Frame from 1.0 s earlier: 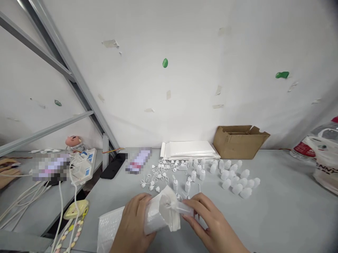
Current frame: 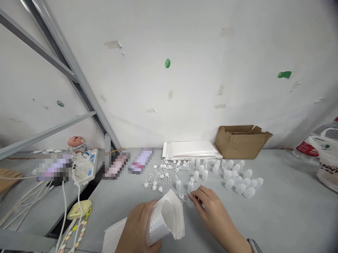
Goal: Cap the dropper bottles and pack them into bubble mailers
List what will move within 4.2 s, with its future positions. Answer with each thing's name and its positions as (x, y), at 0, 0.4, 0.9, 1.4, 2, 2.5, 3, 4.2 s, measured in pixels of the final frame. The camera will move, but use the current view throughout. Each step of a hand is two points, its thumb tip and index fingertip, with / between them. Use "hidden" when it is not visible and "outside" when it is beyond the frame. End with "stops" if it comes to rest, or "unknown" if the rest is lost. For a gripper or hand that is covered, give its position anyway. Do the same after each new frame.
white bubble mailer: (148, 226) (151, 224) (153, 227) (143, 223) (126, 210) (133, 214) (165, 226) (164, 228)
capped dropper bottle: (190, 200) (193, 193) (179, 204) hidden hidden hidden hidden hidden
capped dropper bottle: (181, 197) hidden hidden hidden (156, 216) (177, 204) (230, 225) (217, 224)
left hand: (148, 234)/(158, 204) (155, 231)/(162, 201) (159, 231)/(166, 204) (152, 217)/(157, 196) (134, 205)/(131, 193) (140, 212)/(132, 196) (168, 213)/(154, 190) (169, 209)/(159, 187)
right hand: (193, 194)/(190, 201) (205, 198)/(200, 198) (188, 200)/(184, 207) (184, 190)/(184, 195) (165, 212)/(160, 205) (182, 209)/(180, 205) (218, 237)/(216, 219) (209, 228)/(201, 212)

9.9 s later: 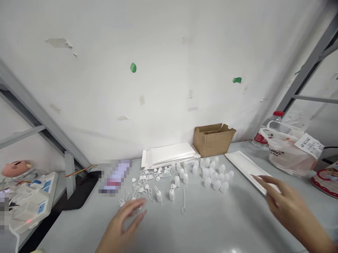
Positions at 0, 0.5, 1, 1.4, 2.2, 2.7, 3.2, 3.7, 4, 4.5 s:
white bubble mailer: (254, 174) (259, 178) stops
white bubble mailer: (170, 154) (170, 154) (168, 153) (139, 133) (108, 207) outside (133, 247) (137, 244) (137, 245) (139, 251)
capped dropper bottle: (172, 194) (172, 194) (172, 194) (176, 190) (154, 213) (165, 227) (169, 217) (166, 222) (170, 218) hidden
left hand: (142, 210)/(145, 203) (142, 160)/(139, 157) (161, 163)/(162, 154) (131, 158)/(135, 154) (108, 235)/(64, 220) (149, 250)/(148, 212) (154, 241)/(149, 215) (155, 246)/(151, 205) (152, 243)/(156, 216) outside/(159, 216)
right hand: (274, 194)/(258, 181) (180, 193)/(176, 183) (173, 194)/(171, 191) (182, 188)/(181, 187) (157, 210)/(160, 210) (163, 225)/(167, 224) (176, 206)/(177, 208) (174, 216)/(172, 218) (178, 216)/(175, 217) (171, 245)/(161, 247)

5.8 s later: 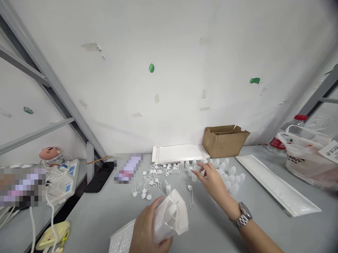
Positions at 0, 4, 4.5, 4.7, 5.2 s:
white bubble mailer: (151, 228) hidden (265, 176) (275, 180) (274, 177)

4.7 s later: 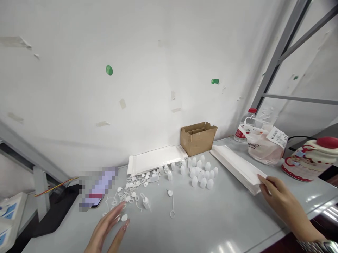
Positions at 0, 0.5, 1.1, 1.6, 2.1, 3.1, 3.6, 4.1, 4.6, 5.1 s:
capped dropper bottle: (147, 204) (147, 204) (152, 189) (156, 183) stops
translucent dropper bottle: hidden hidden hidden hidden hidden (195, 179) (160, 215) (160, 210) (160, 210) (160, 202)
right hand: (261, 185)/(252, 179) (264, 191)/(256, 179) (238, 189)/(229, 179) (192, 193)/(181, 189) (176, 174)/(172, 168) (194, 181)/(196, 182) (159, 221)/(160, 217) (155, 216)/(162, 216) (155, 215)/(162, 217) (155, 207)/(161, 211)

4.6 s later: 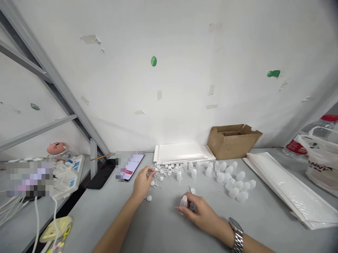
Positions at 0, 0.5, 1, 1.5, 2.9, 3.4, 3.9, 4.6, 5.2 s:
translucent dropper bottle: (183, 204) (183, 196) (182, 191) (180, 194) stops
white tethered bottle cap: (155, 170) (154, 169) (166, 177) (173, 184) (176, 188) (172, 187) (174, 187) stops
left hand: (154, 171)/(154, 172) (153, 168)/(153, 168) (165, 174)/(166, 172) (174, 182)/(179, 184) (180, 188)/(181, 188) (176, 184)/(179, 186) (177, 185)/(183, 182) (174, 184)/(179, 183) (178, 187)/(182, 190)
right hand: (178, 206)/(183, 211) (179, 200)/(183, 205) (180, 196)/(175, 188) (179, 199)/(176, 196) (183, 201)/(181, 197) (179, 193)/(179, 201) (182, 201)/(180, 201) (180, 196)/(179, 200) (186, 193)/(182, 204)

